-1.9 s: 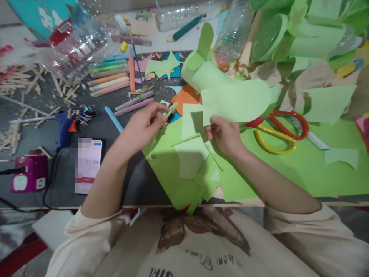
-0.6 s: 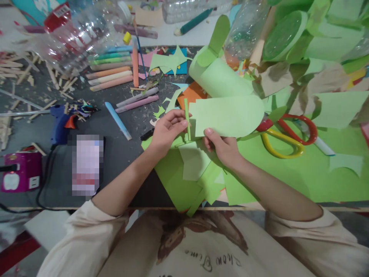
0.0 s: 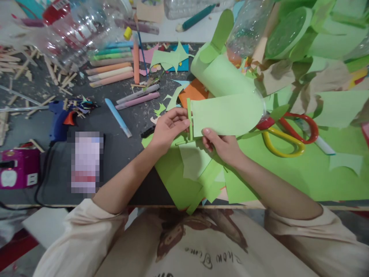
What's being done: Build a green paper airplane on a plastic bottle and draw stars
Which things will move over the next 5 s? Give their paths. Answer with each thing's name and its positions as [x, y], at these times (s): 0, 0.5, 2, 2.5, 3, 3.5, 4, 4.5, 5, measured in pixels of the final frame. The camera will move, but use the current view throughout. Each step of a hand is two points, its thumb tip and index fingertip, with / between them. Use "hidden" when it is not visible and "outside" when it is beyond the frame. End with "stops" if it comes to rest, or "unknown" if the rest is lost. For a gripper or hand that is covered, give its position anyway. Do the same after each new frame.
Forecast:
light green paper wing with rounded end: [226, 115] [225, 116] [224, 117] [224, 118] [218, 118] [204, 125] [193, 144] [196, 151] [196, 147]
thin rolled green paper stick: [190, 119] [191, 120] [191, 120] [191, 121] [188, 122] [177, 117] [192, 122] [198, 135] [199, 129]
left hand: [195, 122]/[189, 119] [195, 122]/[190, 120] [195, 124]/[189, 120] [197, 125]/[187, 125] [194, 125]/[182, 126] [183, 118]/[173, 122] [192, 125]/[183, 112] [200, 139]/[198, 127] [201, 132]/[191, 131]
right hand: [203, 127]/[204, 148] [202, 128]/[203, 149] [202, 131]/[203, 150] [201, 131]/[203, 150] [234, 116]/[226, 121] [239, 125]/[221, 130] [195, 147]/[204, 147] [202, 135]/[200, 135] [202, 131]/[202, 130]

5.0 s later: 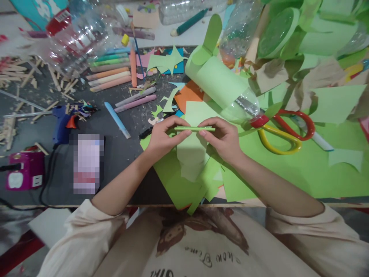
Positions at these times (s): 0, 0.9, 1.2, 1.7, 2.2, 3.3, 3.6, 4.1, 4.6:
left hand: [196, 132]/[187, 131] [192, 130]/[185, 129] [193, 129]/[184, 130] [193, 129]/[183, 130] [194, 132]/[193, 128] [195, 133]/[194, 130] [194, 133]/[194, 129] [192, 133]/[194, 122] [177, 120]/[186, 110]

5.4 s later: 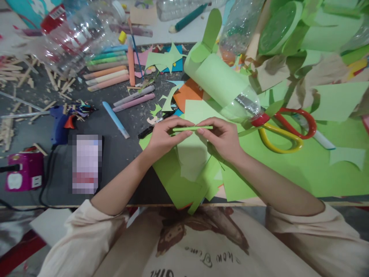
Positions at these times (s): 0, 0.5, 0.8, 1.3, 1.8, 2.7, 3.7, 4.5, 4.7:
light green paper wing with rounded end: [192, 148] [190, 147] [190, 148] [191, 147] [192, 148] [200, 140] [190, 148] [195, 145] [198, 139]
thin rolled green paper stick: [193, 129] [191, 128] [191, 128] [192, 127] [193, 129] [204, 120] [192, 127] [196, 126] [201, 118]
left hand: [195, 132]/[194, 128] [192, 130]/[192, 131] [192, 130]/[192, 130] [192, 130]/[193, 128] [180, 120]/[191, 126] [181, 114]/[173, 122] [192, 126]/[188, 128] [185, 118]/[178, 125] [165, 107]/[164, 128]
right hand: [194, 130]/[194, 130] [193, 132]/[193, 132] [193, 131]/[193, 132] [195, 129]/[195, 130] [194, 131]/[195, 132] [207, 119]/[207, 121] [196, 129]/[195, 129] [199, 127]/[198, 127] [204, 120]/[202, 119]

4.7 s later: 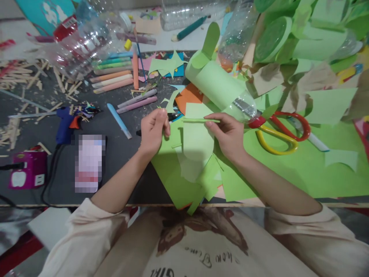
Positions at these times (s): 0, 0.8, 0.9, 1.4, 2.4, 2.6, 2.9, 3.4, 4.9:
light green paper wing with rounded end: [198, 140] [184, 118] [181, 115] [180, 115] [180, 113] [182, 113] [179, 117] [227, 138] [248, 115]
thin rolled green paper stick: [201, 120] [200, 113] [194, 110] [192, 109] [193, 105] [186, 106] [189, 118] [193, 141] [215, 112]
left hand: [167, 109]/[166, 129] [190, 134]/[193, 124] [188, 133]/[190, 120] [186, 129]/[189, 129] [192, 135]/[194, 124] [196, 134]/[191, 119] [178, 112]/[177, 117] [205, 141]/[194, 147] [90, 126]/[62, 124]
right hand: [203, 121]/[202, 121] [221, 117]/[214, 108] [237, 103]/[228, 100] [195, 143]/[189, 143] [195, 136]/[190, 120] [192, 145]/[184, 125] [194, 149]/[185, 148] [203, 157]/[191, 155] [219, 114]/[214, 136]

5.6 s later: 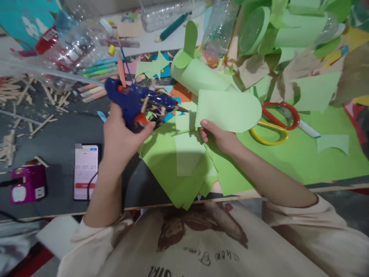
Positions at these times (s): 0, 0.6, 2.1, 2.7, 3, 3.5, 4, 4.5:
blue hot glue gun: [137, 100] [152, 113] [156, 117] [155, 117] [154, 115] [153, 114] [152, 113] [150, 111]
left hand: [155, 124]/[132, 101] [160, 129]/[147, 108] [157, 131]/[148, 113] [156, 131]/[147, 110] [156, 131]/[146, 106] [155, 130]/[147, 110] [155, 129]/[146, 111] [153, 127]/[141, 109]

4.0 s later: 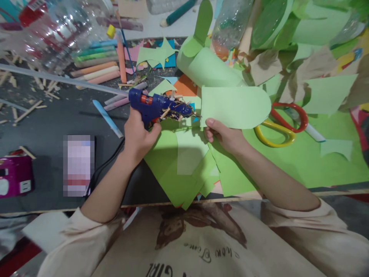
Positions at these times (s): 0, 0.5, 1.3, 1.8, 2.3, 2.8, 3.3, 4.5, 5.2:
light green paper wing with rounded end: [235, 107] [234, 108] [233, 110] [233, 109] [232, 110] [231, 111] [231, 111] [227, 114] [222, 114]
thin rolled green paper stick: [202, 107] [201, 108] [199, 111] [199, 112] [198, 114] [198, 115] [197, 116] [193, 123] [192, 127]
blue hot glue gun: [153, 105] [151, 103] [147, 101] [145, 99] [143, 98] [141, 97] [139, 96] [140, 96] [40, 106]
left hand: [155, 123]/[146, 103] [152, 121]/[141, 100] [153, 117]/[139, 100] [154, 117]/[140, 99] [152, 116]/[139, 99] [152, 113]/[137, 94] [151, 114]/[137, 95] [151, 113]/[136, 95] [67, 128]/[50, 119]
right hand: [205, 117]/[208, 139] [204, 118]/[209, 141] [203, 120]/[210, 142] [202, 121]/[210, 143] [201, 123]/[210, 143] [201, 124]/[210, 144] [199, 125]/[211, 145] [197, 132]/[212, 147] [195, 135]/[212, 148]

